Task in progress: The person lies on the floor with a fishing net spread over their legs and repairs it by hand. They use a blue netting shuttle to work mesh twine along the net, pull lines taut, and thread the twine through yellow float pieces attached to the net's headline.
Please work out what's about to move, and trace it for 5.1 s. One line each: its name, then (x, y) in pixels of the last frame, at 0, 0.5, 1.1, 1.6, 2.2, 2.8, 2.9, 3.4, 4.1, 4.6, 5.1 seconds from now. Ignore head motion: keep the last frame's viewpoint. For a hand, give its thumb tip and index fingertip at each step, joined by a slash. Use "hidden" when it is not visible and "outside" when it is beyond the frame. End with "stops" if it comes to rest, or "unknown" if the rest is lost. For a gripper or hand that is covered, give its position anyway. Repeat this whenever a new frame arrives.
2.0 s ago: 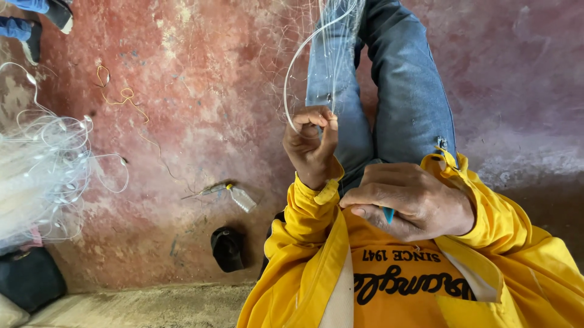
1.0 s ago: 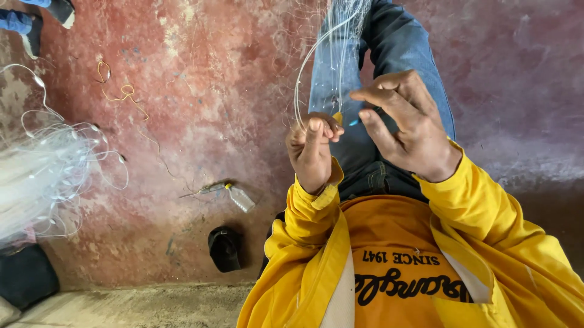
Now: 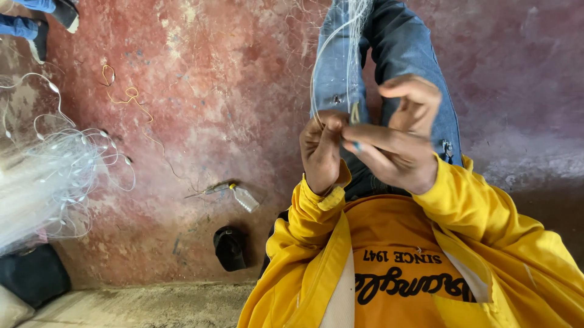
blue netting shuttle: (358, 144) (486, 97) (436, 158) (371, 147) (363, 142) (384, 120) (376, 138) (413, 144) (343, 141) (333, 131) (338, 131)
clear fishing net with white headline: (343, 53) (323, 56) (327, 55) (327, 55) (342, 56) (333, 55) (330, 55) (317, 64) (308, 65) (316, 62) (324, 56)
yellow oval float: hidden hidden (336, 122) (341, 124) hidden hidden hidden (333, 144) (329, 146) (326, 147) (332, 144)
left hand: (331, 120)/(344, 129) (315, 124)/(327, 131) (317, 131)/(325, 135) (343, 148)/(327, 139) (331, 140)/(346, 139) (354, 139)/(335, 137) (347, 136)/(333, 138) (327, 146)/(319, 142) (313, 136)/(319, 143) (315, 134)/(322, 138) (318, 132)/(329, 146)
right hand: (359, 137)/(349, 126) (473, 106)/(451, 101) (430, 184)/(397, 160) (372, 144)/(353, 139) (361, 145)/(356, 134) (391, 134)/(372, 119) (369, 151)/(358, 133) (391, 162)/(379, 148) (363, 139)/(341, 133) (353, 121)/(333, 125) (354, 125)/(341, 127)

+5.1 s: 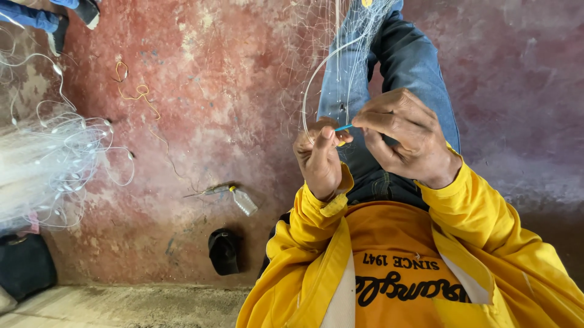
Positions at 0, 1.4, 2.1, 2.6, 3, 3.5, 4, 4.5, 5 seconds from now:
blue netting shuttle: (349, 127) (387, 232) (403, 168) (392, 155) (391, 149) (393, 151) (413, 163) (363, 134) (360, 143)
clear fishing net with white headline: (340, 59) (316, 60) (321, 66) (318, 66) (319, 65) (333, 66) (340, 66) stops
yellow oval float: (341, 142) (325, 128) (338, 142) (332, 138) (334, 134) hidden hidden hidden (354, 135)
left hand: (329, 129)/(338, 144) (301, 130)/(300, 135) (299, 133)/(300, 138) (310, 133)/(306, 141) (324, 131)/(311, 145) (337, 133)/(327, 144) (357, 142)/(347, 135) (343, 131)/(342, 138) (345, 135)/(347, 141)
right hand: (365, 122)/(353, 122) (397, 233)/(381, 233) (412, 170)/(397, 161) (380, 164)/(370, 131) (374, 158)/(364, 138) (374, 160)/(373, 156) (403, 174)/(387, 167) (375, 136)/(368, 128) (368, 143)/(356, 131)

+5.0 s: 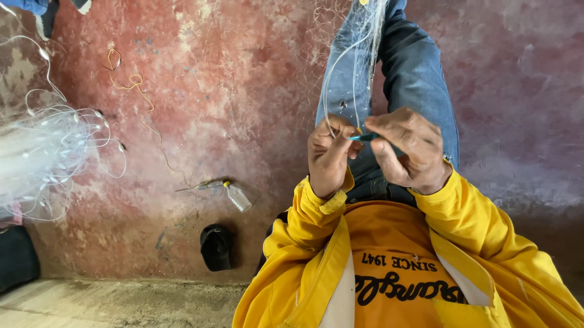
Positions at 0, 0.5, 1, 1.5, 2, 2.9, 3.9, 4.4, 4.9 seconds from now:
blue netting shuttle: (367, 138) (469, 160) (394, 161) (404, 189) (400, 186) (361, 130) (391, 153) (380, 192) (389, 166)
clear fishing net with white headline: (352, 56) (347, 57) (348, 57) (347, 57) (348, 55) (352, 54) (342, 59) (351, 58) (336, 55)
yellow oval float: (359, 130) (349, 124) (350, 122) (352, 121) (354, 120) hidden hidden hidden (340, 127)
left hand: (350, 129)/(351, 136) (339, 122)/(345, 127) (349, 121)/(352, 119) (349, 118)/(350, 122) (371, 138)/(352, 127) (345, 127)/(351, 142) (332, 122)/(342, 121) (359, 123)/(355, 121) (310, 140)/(313, 137)
right hand: (375, 139)/(363, 125) (488, 163)/(480, 157) (379, 171)/(370, 158) (380, 188)/(361, 181) (384, 195)/(365, 171) (363, 133)/(355, 124) (378, 166)/(369, 153) (368, 188)/(347, 183) (370, 173)/(356, 157)

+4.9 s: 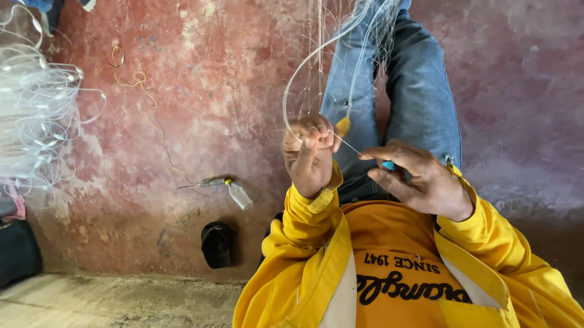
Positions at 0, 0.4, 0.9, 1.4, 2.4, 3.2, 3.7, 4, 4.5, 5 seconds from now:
blue netting shuttle: (391, 166) (383, 176) (374, 178) (381, 180) (369, 112) (495, 162) (533, 117) (383, 208) (393, 137) (404, 144)
clear fishing net with white headline: (339, 55) (325, 56) (333, 60) (332, 59) (356, 55) (354, 55) (356, 54) (367, 53) stops
yellow oval float: (342, 127) (328, 129) (347, 142) (332, 138) (347, 145) (351, 138) (361, 138) (359, 134) (365, 137) (371, 141)
left hand: (313, 139)/(316, 136) (294, 147)/(298, 145) (295, 149)/(305, 147) (309, 144)/(316, 144) (337, 152)/(342, 149) (341, 131)/(340, 132) (341, 139)/(331, 139) (359, 138)/(345, 141) (362, 145)/(351, 143) (355, 142)/(344, 139)
right hand: (372, 172)/(358, 156) (364, 182)/(351, 166) (358, 184)/(344, 170) (366, 188)/(350, 174) (381, 113)/(376, 104) (563, 198)/(538, 177) (578, 180)/(563, 146) (391, 207)/(369, 206) (387, 140)/(384, 128) (411, 160)/(403, 155)

